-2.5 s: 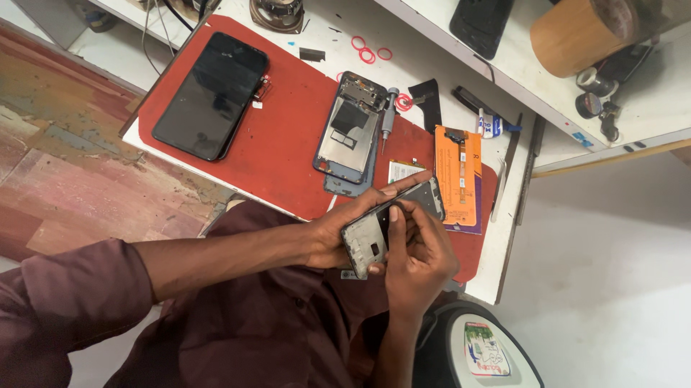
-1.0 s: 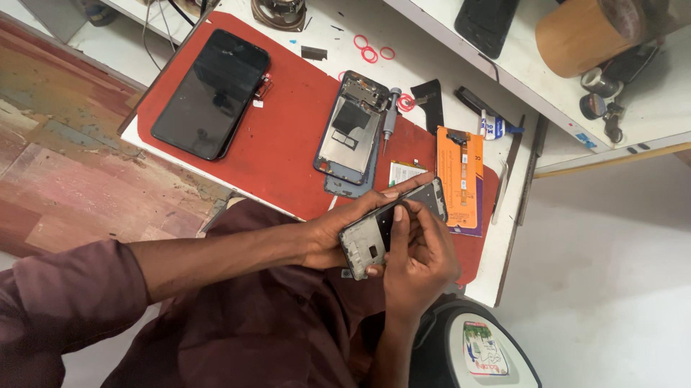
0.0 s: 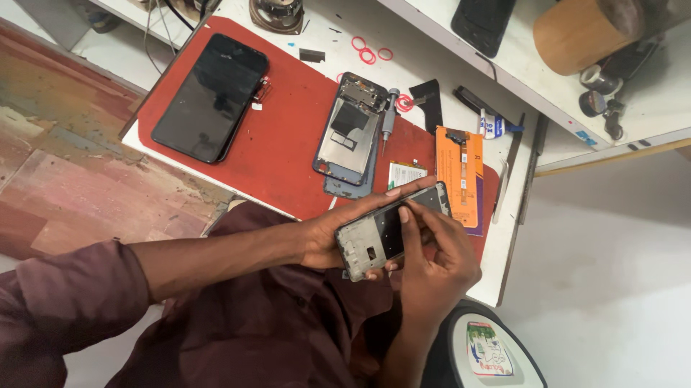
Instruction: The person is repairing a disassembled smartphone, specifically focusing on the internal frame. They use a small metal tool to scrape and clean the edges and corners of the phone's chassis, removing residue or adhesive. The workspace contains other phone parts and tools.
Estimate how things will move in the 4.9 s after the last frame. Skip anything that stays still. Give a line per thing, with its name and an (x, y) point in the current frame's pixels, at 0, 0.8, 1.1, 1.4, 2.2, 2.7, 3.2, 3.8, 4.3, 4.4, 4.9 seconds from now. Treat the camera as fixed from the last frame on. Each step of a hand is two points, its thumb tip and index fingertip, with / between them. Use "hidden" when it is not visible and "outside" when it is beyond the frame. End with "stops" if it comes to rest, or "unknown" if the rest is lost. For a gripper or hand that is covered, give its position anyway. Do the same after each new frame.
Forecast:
left hand: (391, 186)/(431, 179) (395, 187)/(428, 177) (390, 188)/(427, 177) (389, 186)/(432, 178) (392, 192)/(430, 182) (392, 191)/(429, 182) (391, 189)/(422, 178) (389, 188)/(418, 174) (385, 190)/(418, 178) stops
right hand: (406, 213)/(417, 203) (403, 211)/(416, 199) (400, 211)/(413, 200) (400, 210)/(413, 200) (405, 210)/(417, 201) (404, 210)/(415, 200) (393, 214)/(402, 204) (395, 211)/(402, 201) (389, 216)/(396, 204) (396, 213)/(405, 201) (384, 218)/(395, 206)

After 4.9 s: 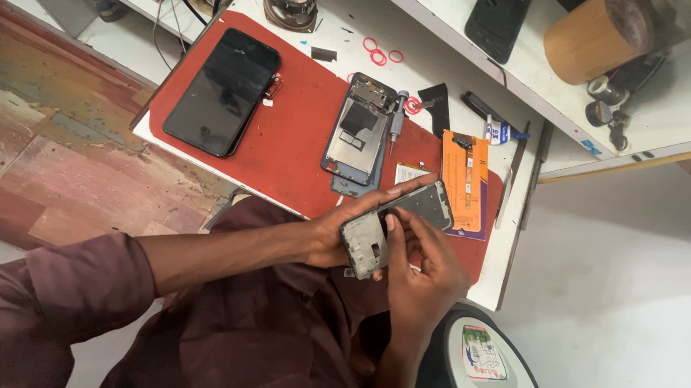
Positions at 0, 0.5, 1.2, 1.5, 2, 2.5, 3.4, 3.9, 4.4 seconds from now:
grey and black phone midframe: (395, 226) (394, 227) (395, 219) (394, 209) (394, 204) (391, 205) stops
left hand: (392, 186)/(430, 180) (392, 190)/(428, 179) (392, 183)/(429, 171) (389, 171)/(432, 158) (392, 166)/(430, 157) (389, 170)/(427, 157) (388, 174)/(426, 160) (384, 168)/(422, 156) (383, 167)/(423, 154)
right hand: (393, 218)/(404, 206) (394, 217)/(407, 206) (392, 205)/(402, 193) (392, 198)/(403, 188) (388, 192)/(398, 181) (387, 192)/(398, 181) (385, 198)/(394, 186) (390, 201)/(401, 186) (385, 197)/(398, 183)

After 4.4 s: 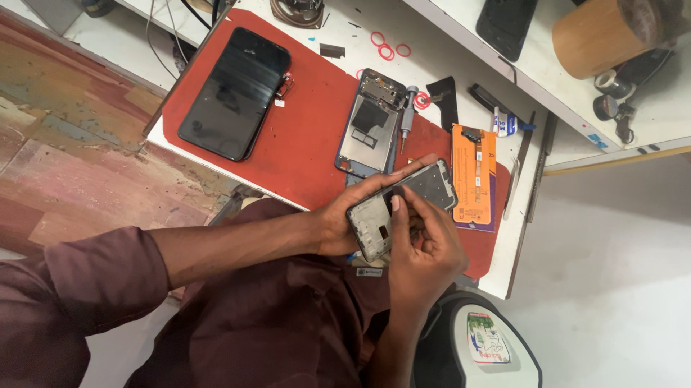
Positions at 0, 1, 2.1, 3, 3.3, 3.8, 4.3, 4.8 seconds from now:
right hand: (399, 202)/(411, 189) (396, 201)/(406, 191) (390, 204)/(399, 191) (382, 209)/(390, 201) (377, 214)/(384, 205) (390, 205)/(400, 194) stops

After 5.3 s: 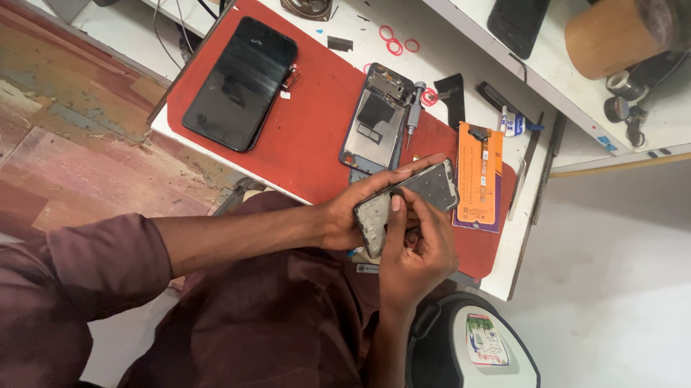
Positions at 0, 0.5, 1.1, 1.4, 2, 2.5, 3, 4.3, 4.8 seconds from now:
right hand: (397, 199)/(407, 190) (395, 199)/(406, 190) (387, 205)/(397, 195) (383, 208)/(391, 200) (391, 205)/(399, 195) stops

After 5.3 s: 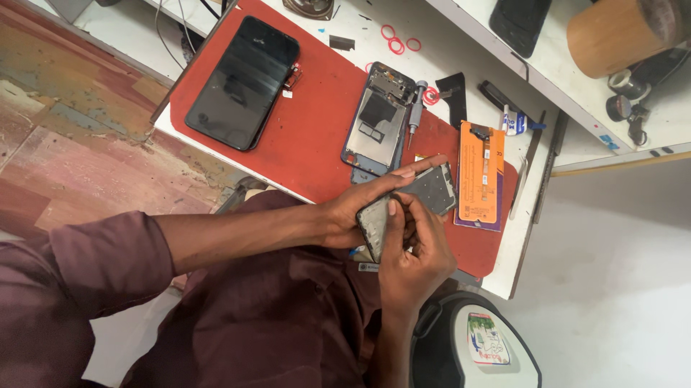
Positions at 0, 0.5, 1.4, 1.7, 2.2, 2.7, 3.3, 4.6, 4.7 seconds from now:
grey and black phone midframe: (405, 209) (404, 208) (406, 163) (406, 168) stops
left hand: (411, 176)/(442, 162) (408, 174)/(438, 161) (400, 118)/(451, 135) (402, 123)/(453, 138) (402, 129)/(430, 153) (404, 131)/(429, 156) (403, 132)/(423, 160) (401, 132)/(415, 163) (402, 132)/(412, 163)
right hand: (393, 203)/(404, 192) (391, 201)/(400, 191) (546, 236)/(531, 229) (553, 242)/(559, 241) (415, 186)/(433, 168) (389, 176)/(401, 163) (397, 169)/(410, 156) stops

